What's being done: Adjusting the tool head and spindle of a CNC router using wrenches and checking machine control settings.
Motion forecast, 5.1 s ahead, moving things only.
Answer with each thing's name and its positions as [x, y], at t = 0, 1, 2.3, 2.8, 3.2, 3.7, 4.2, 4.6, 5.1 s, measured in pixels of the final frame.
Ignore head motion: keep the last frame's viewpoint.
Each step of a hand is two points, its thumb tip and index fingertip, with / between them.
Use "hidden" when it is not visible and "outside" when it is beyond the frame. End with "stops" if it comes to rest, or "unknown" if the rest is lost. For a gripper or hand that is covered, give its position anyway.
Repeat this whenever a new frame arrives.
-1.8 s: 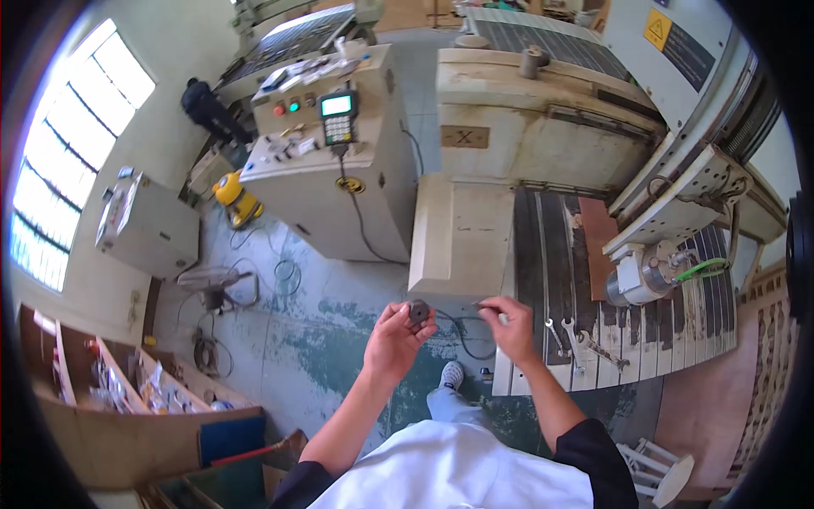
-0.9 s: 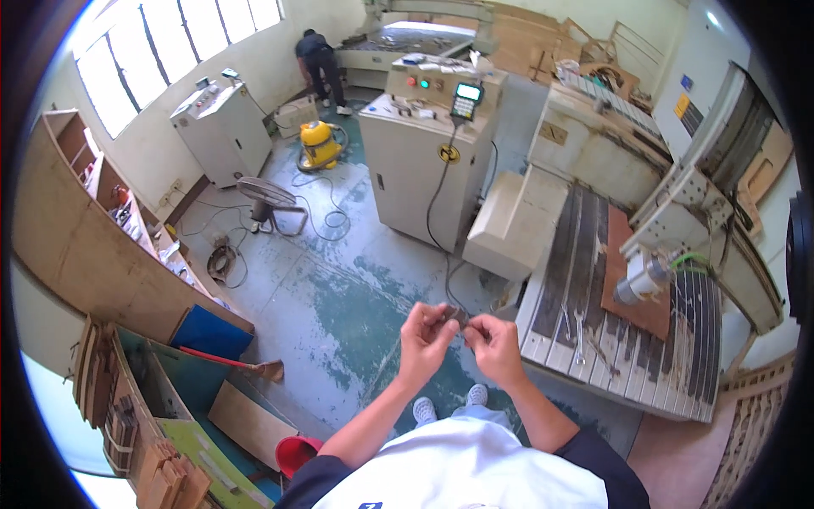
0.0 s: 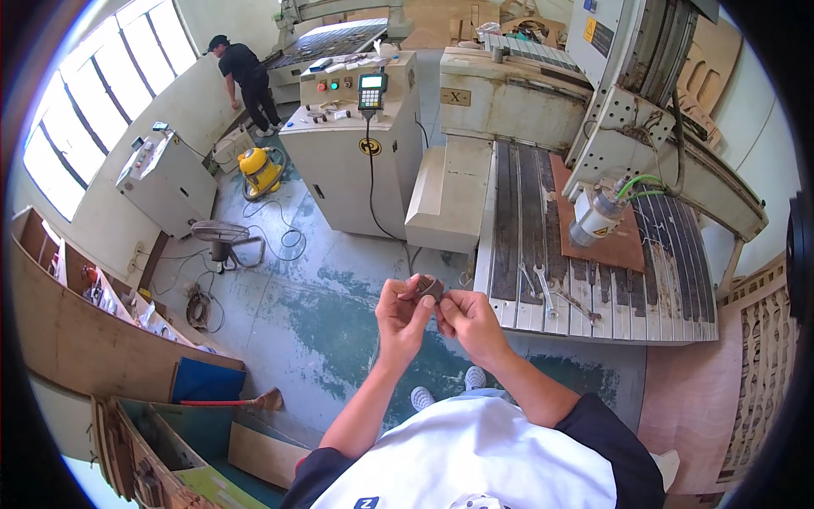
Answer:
dark metal collet nut: [431, 289] [451, 300] [504, 282] [516, 268] [524, 272] [523, 277] [560, 285] [562, 270] hidden
small router bit: hidden hidden hidden [508, 279] [511, 286] [512, 289] [509, 301] hidden hidden
left hand: [427, 296]/[411, 291] [446, 305]/[444, 291] [429, 390]/[418, 392] [473, 314]/[468, 307] [512, 292]/[508, 287] [514, 293]/[518, 297] [518, 311]/[515, 313] [553, 288]/[546, 285] [564, 269]/[558, 265]
right hand: [441, 300]/[442, 321] [455, 312]/[456, 292] [505, 285]/[505, 274] [520, 273]/[510, 259] [529, 282]/[518, 261] [527, 289]/[519, 271] [553, 290]/[553, 282] [558, 276]/[556, 268] [557, 267]/[556, 259]

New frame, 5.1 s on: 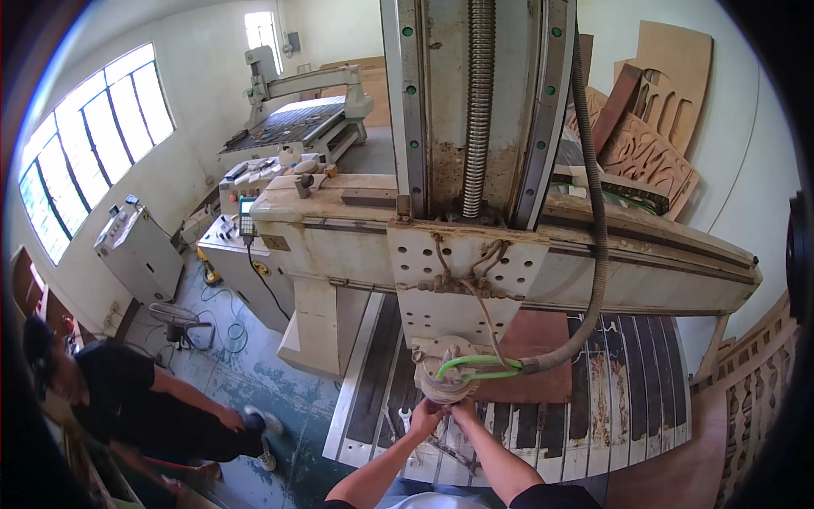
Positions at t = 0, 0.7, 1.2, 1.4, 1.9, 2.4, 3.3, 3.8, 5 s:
left hand: [445, 409]/[442, 403] [443, 401]/[437, 389] [443, 401]/[439, 385] [445, 403]/[440, 387] [444, 403]/[438, 384] [446, 399]/[441, 382] [444, 402]/[443, 387] stops
right hand: [443, 405]/[444, 394] [446, 393]/[446, 386] [452, 391]/[447, 385] [462, 386]/[450, 382] stops

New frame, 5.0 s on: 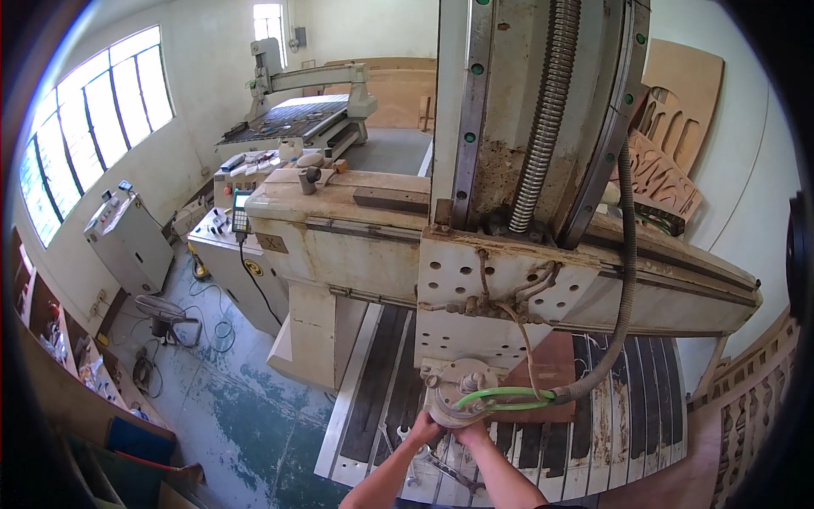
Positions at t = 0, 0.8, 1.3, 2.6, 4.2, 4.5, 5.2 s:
shiny silver wrench: [406, 443] [406, 443] [406, 443] [406, 443] [391, 466] [425, 477] [471, 460]
left hand: [450, 418]/[451, 405] [449, 416]/[446, 403] [449, 417]/[449, 404] [448, 414]/[448, 408] [359, 456]/[357, 458] [394, 438]/[390, 431] [441, 419]/[445, 409]
right hand: [468, 403]/[455, 397] [465, 400]/[453, 397] [457, 406]/[451, 399] [439, 418]/[446, 402] [413, 467]/[419, 459] [444, 463]/[437, 468] [457, 458]/[449, 463]

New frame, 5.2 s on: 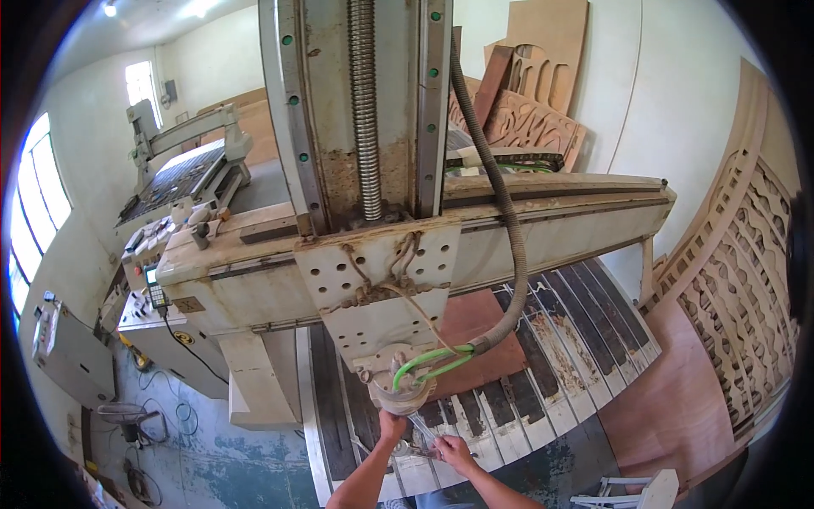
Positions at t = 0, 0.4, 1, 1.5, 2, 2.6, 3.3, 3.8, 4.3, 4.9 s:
shiny silver wrench: [422, 429] [424, 426] [418, 429] [397, 434] [406, 438] [443, 418] [447, 395] [448, 420] [422, 426] [413, 425]
large tarnished wrench: [415, 450] [415, 450] [415, 450] [415, 450] [438, 456] [426, 452] [414, 438] [427, 438] [412, 427] [415, 425]
left hand: [405, 412]/[404, 402] [405, 405]/[401, 395] [404, 423]/[398, 414] [401, 451]/[404, 457] [411, 449]/[414, 451] [456, 422]/[458, 418] [444, 386]/[452, 387] [426, 411]/[442, 413] [399, 430]/[413, 436] [397, 427]/[404, 449]
right hand: [435, 440]/[431, 448] [433, 433]/[430, 442] [421, 437]/[421, 444] [419, 442]/[422, 441] [443, 456]/[442, 450] [419, 458]/[420, 450] [395, 447]/[395, 446] [402, 447]/[395, 456] [396, 479]/[391, 482] [406, 484]/[399, 480]

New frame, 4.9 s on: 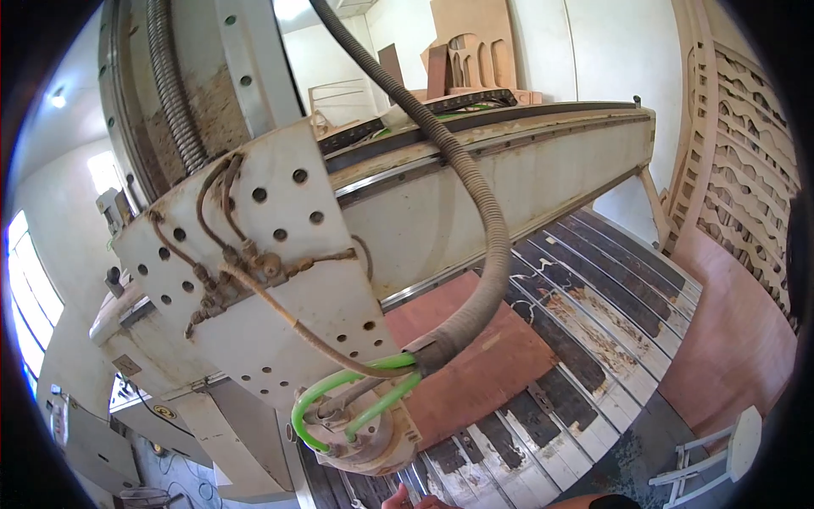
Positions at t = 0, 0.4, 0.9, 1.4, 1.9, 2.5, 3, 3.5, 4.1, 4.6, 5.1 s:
shiny silver wrench: [408, 484] [396, 486] [388, 493] outside outside outside stops
large tarnished wrench: [418, 479] [423, 479] [433, 490] outside [439, 501] outside stops
left hand: [400, 484]/outside [390, 479]/outside [383, 482]/outside outside outside outside unknown
right hand: outside [437, 494]/outside [442, 494]/outside outside outside/[471, 506] outside outside outside [178, 494]/[182, 496] outside unknown

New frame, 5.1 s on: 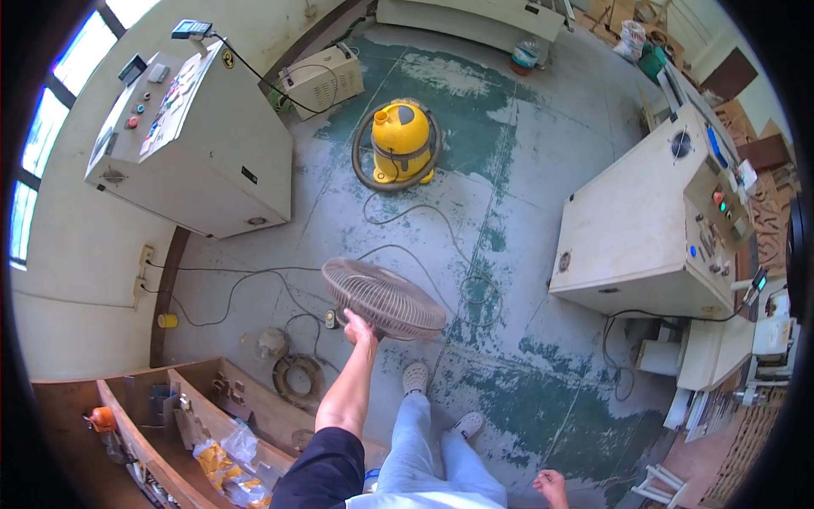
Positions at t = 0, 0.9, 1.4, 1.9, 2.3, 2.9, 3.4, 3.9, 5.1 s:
metal floor fan: [383, 299] [368, 316] [382, 313] [382, 313] [382, 313] hidden hidden hidden hidden
left hand: [345, 308]/[361, 318] [339, 288]/[329, 304] [332, 286]/[315, 279] [482, 393]/[477, 393] [628, 377]/[622, 371] [685, 360]/[688, 359] [670, 469]/[664, 469] outside outside
right hand: [538, 475]/[539, 471] [526, 489]/[525, 487] [530, 477]/[528, 475] [530, 485]/[526, 486] [571, 487]/[569, 486] [626, 480]/[621, 480] outside outside unknown

